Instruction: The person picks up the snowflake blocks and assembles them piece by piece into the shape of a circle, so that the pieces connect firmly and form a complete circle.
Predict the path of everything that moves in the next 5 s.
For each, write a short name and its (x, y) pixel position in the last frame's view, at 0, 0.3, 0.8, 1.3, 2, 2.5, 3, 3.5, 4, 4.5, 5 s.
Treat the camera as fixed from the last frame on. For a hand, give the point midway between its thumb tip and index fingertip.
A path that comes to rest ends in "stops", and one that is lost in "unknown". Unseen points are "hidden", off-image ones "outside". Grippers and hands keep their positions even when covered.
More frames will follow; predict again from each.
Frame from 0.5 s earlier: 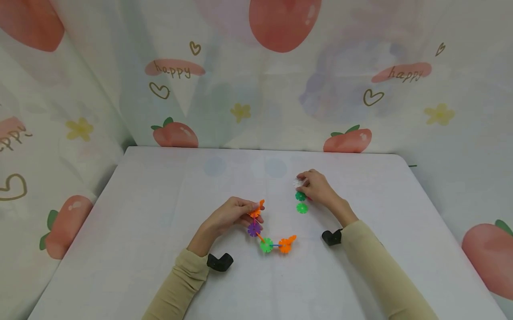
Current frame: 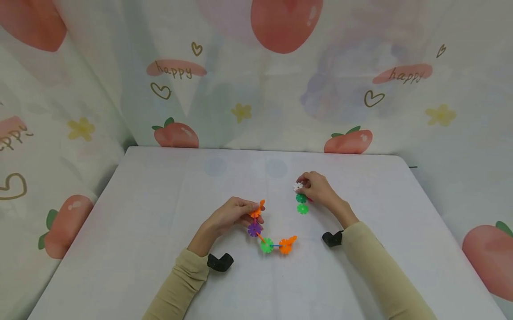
multicolored snowflake block chain: (255, 229) (255, 229) (255, 230) (255, 229) (253, 231) (252, 236) (259, 244) (255, 245) stops
white snowflake block: (298, 186) (295, 189) (285, 194) (272, 201) (269, 201) (269, 207) (268, 211) (261, 211) (256, 212) stops
dark green snowflake block: (301, 198) (301, 198) (301, 198) (301, 198) (301, 198) (301, 198) (301, 198) (301, 198) (301, 198) (300, 200) (288, 202)
left hand: (270, 209) (271, 209) (271, 209) (270, 209) (271, 211) (272, 214) (273, 219) (269, 212) (264, 213) stops
right hand: (306, 187) (305, 187) (293, 193) (281, 198) (277, 198) (276, 203) (274, 207) (279, 201) (306, 197) (310, 199) (297, 202)

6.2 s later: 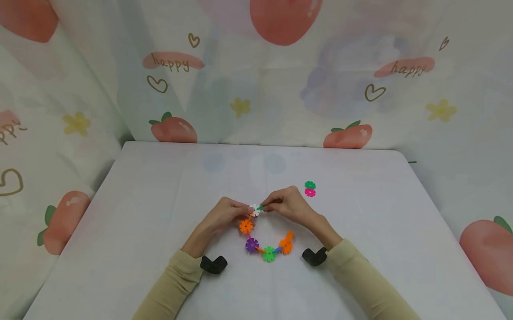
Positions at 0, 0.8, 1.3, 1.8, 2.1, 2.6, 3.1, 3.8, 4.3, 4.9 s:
multicolored snowflake block chain: (252, 245) (256, 250) (256, 250) (256, 250) (256, 250) (256, 250) (255, 250) (278, 256) (274, 256) (268, 254)
white snowflake block: (255, 211) (253, 214) (253, 214) (253, 214) (252, 214) (252, 214) (252, 216) (259, 223) (254, 225) (249, 223)
light green snowflake block: hidden hidden (299, 207) (290, 206) (283, 204) (269, 206) (265, 204) (267, 207) (263, 208) (258, 206)
left hand: (262, 211) (269, 213) (269, 212) (268, 211) (268, 211) (268, 211) (268, 211) (273, 212) (271, 212) (265, 208)
right hand: (271, 208) (290, 200) (310, 207) (301, 207) (294, 202) (281, 203) (277, 201) (276, 200) (301, 194) (320, 191)

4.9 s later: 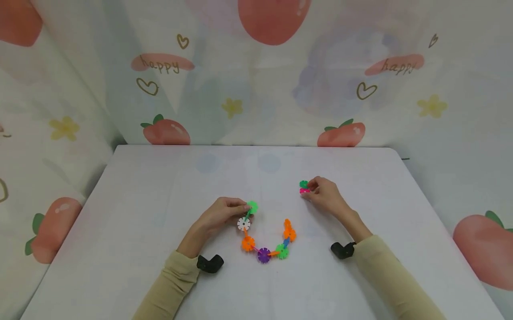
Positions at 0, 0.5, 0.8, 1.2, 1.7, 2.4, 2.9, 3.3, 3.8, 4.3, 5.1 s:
light green snowflake block: (252, 207) (253, 208) (253, 209) (253, 209) (254, 208) (253, 210) (256, 212) (249, 216) stops
pink snowflake block: (304, 191) (300, 195) (298, 199) (290, 201) (268, 204) (262, 206) (262, 210) (257, 207) stops
dark green snowflake block: (304, 184) (304, 184) (304, 184) (304, 184) (304, 184) (304, 184) (304, 184) (304, 184) (303, 184) (302, 184) (291, 191)
right hand: (315, 191) (309, 196) (307, 199) (298, 198) (279, 204) (274, 206) (274, 208) (268, 207) (300, 187) (314, 183) (302, 190)

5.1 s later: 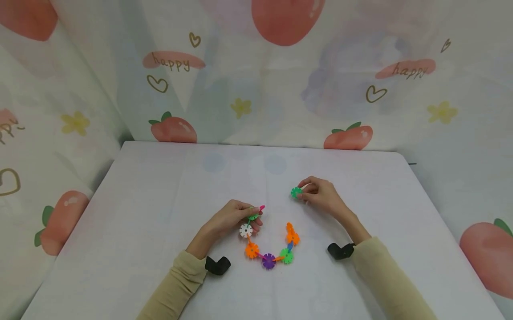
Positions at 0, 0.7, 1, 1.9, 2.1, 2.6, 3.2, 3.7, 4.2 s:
multicolored snowflake block chain: (269, 261) (269, 261) (269, 262) (268, 263) (269, 261) (272, 255) (280, 250) (279, 248) (274, 247)
dark green snowflake block: (297, 192) (274, 207) (270, 208) (269, 210) (266, 207) (267, 206) (266, 208) (263, 208) (260, 208)
right hand: (307, 191) (284, 205) (280, 206) (280, 206) (292, 218) (289, 221) (286, 214) (283, 212) (279, 209)

